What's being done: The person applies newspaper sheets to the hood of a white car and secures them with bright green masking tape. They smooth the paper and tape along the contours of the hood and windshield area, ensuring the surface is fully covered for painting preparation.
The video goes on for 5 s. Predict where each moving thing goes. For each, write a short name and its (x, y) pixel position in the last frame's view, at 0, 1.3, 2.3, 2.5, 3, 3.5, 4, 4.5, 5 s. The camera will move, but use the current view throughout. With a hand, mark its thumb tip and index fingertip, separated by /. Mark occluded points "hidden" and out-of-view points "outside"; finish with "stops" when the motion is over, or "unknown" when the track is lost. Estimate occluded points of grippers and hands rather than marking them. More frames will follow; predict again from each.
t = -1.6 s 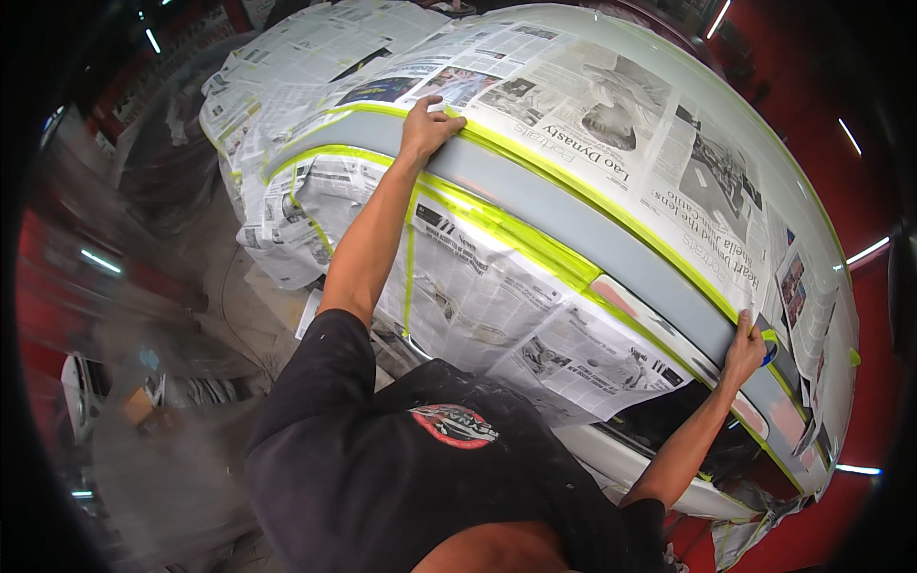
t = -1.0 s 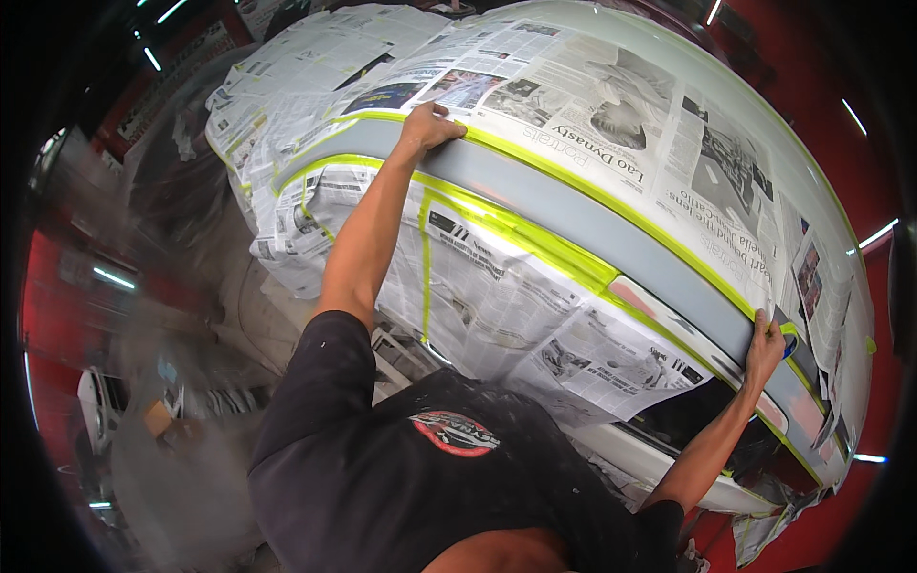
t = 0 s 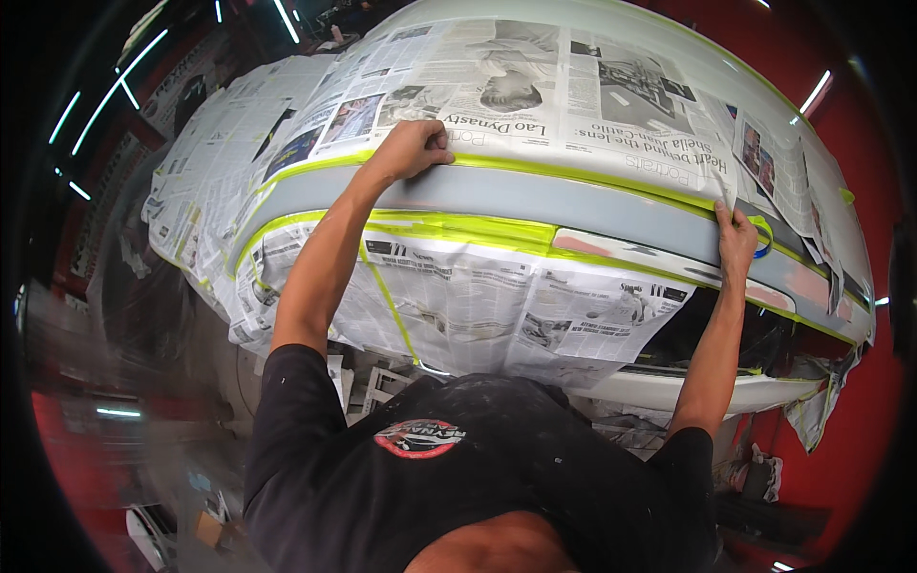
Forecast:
green masking tape roll with blue core: (758, 236) (748, 240) (747, 240) (749, 235) (763, 236) (767, 230) (770, 228) (787, 162) (522, 77)
newspaper sheet with large portrait: (562, 93) (578, 91) (582, 90) (590, 84) (591, 87) (563, 95) (531, 94) stops
left hand: (449, 158)/(436, 150) (548, 170)/(537, 126) (675, 206)/(676, 150) (685, 208)/(686, 152) (696, 215)/(698, 155) (712, 221)/(715, 167) (441, 163)/(393, 122) (501, 111)/(480, 94) (531, 101)/(504, 79)
right hand: (717, 205)/(720, 209) (708, 207)/(710, 218) (703, 211)/(707, 221) (707, 213)/(712, 218) (711, 219)/(733, 236) (726, 226)/(743, 240) (731, 228)/(747, 243) (754, 167)/(759, 171) (538, 104)/(501, 44)

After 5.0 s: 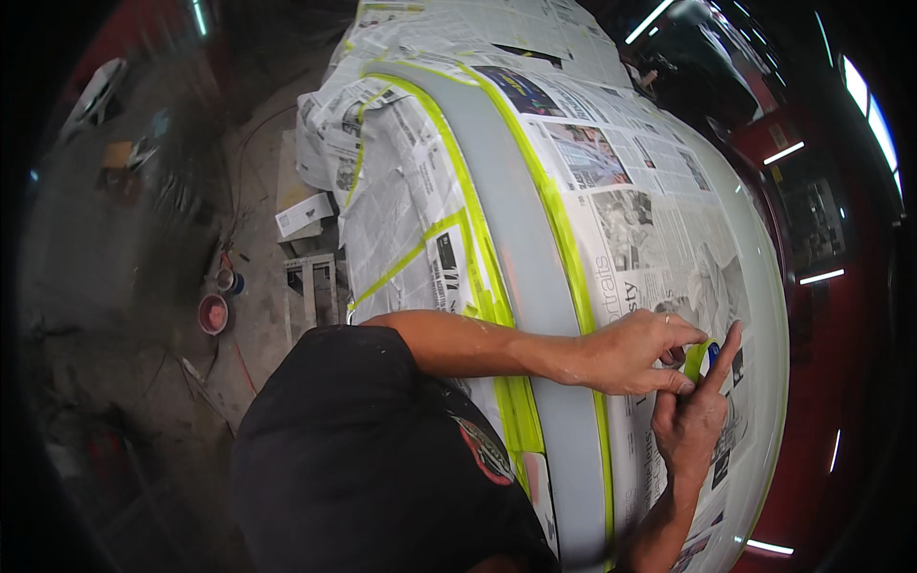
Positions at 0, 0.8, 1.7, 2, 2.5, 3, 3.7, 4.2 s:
green masking tape roll with blue core: (705, 362) (726, 243) (753, 185) (744, 181) (711, 195) hidden hidden (699, 206)
long green tape strip: hidden (594, 176) (655, 184) (651, 185) (643, 194) (629, 203) stops
left hand: (683, 392)/(698, 341) (483, 136)/(480, 136) (559, 201)/(554, 195) (553, 201)/(550, 147) (551, 218)/(590, 222) (626, 280)/(633, 248) (627, 281)/(630, 237) (627, 275)/(626, 219)
right hand: (677, 386)/(739, 328) (727, 248)/(724, 224) (752, 179)/(752, 176) (741, 177)/(741, 174) (711, 197)/(708, 194) (692, 205)/(693, 207) (691, 207)/(691, 210) (680, 210)/(687, 213)

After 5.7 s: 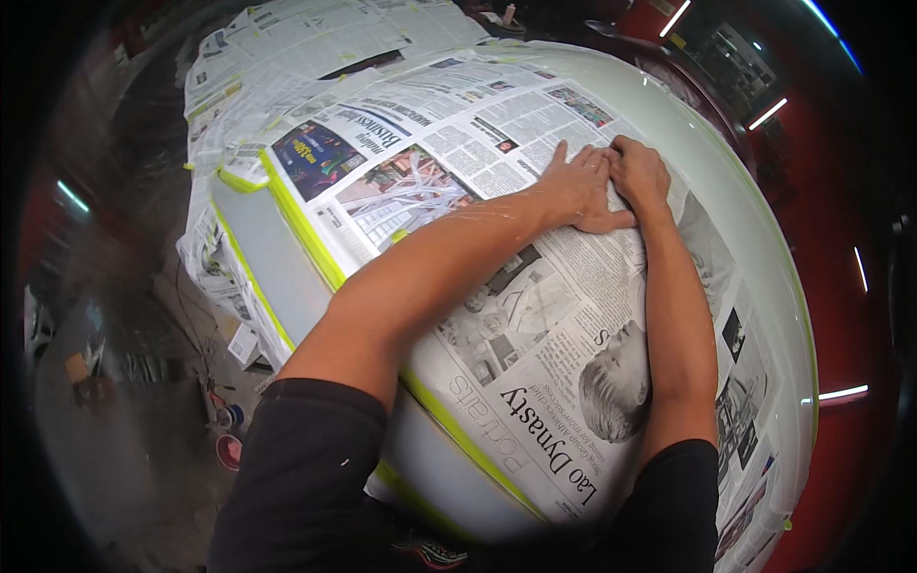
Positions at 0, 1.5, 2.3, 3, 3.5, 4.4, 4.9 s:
green masking tape roll with blue core: hidden (770, 445) (743, 472) (772, 479) (766, 471) (758, 479) (754, 477)
small green tape piece: hidden hidden hidden hidden (714, 193) (695, 188) (687, 186)
left hand: (632, 223)/(602, 156) (391, 298)/(409, 264) (684, 494)/(731, 441) (724, 506)/(739, 511) (681, 166)/(688, 177) (681, 174)/(704, 183) (674, 176)/(656, 126)
right hand: (609, 152)/(615, 153) (764, 447)/(774, 428) (730, 477)/(780, 451) (775, 483)/(773, 480) (771, 474)/(768, 472) (761, 484)/(758, 483) (758, 481)/(752, 484)

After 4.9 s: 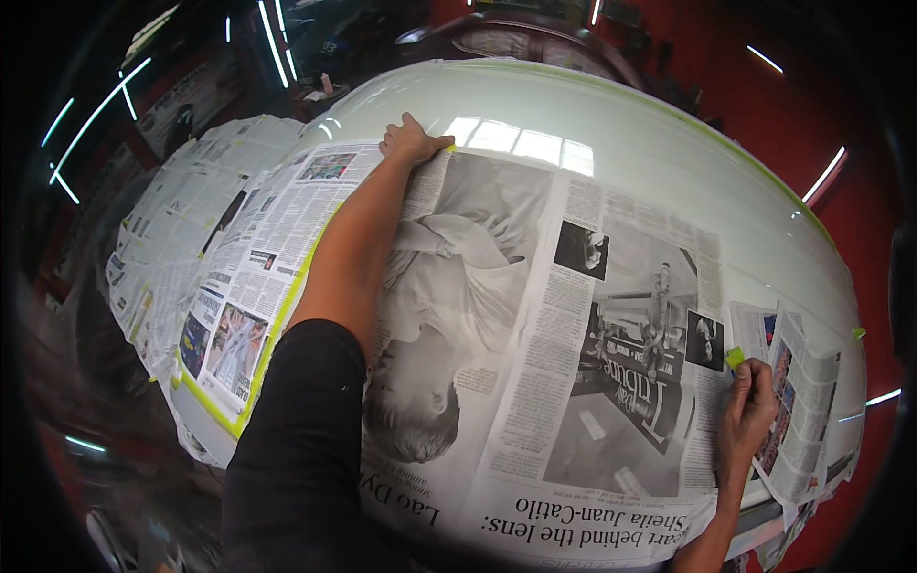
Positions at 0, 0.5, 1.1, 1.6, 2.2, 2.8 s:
left hand: (450, 144)/(408, 117) (580, 175)/(558, 157) (665, 277)/(666, 250) (697, 315)/(692, 277) (720, 347)/(722, 335) (727, 345)/(730, 339)
right hand: (746, 366)/(744, 371) (739, 362)/(737, 370) (745, 358)/(744, 346) (744, 355)/(770, 315) (728, 359)/(754, 317) (747, 353)/(748, 338)

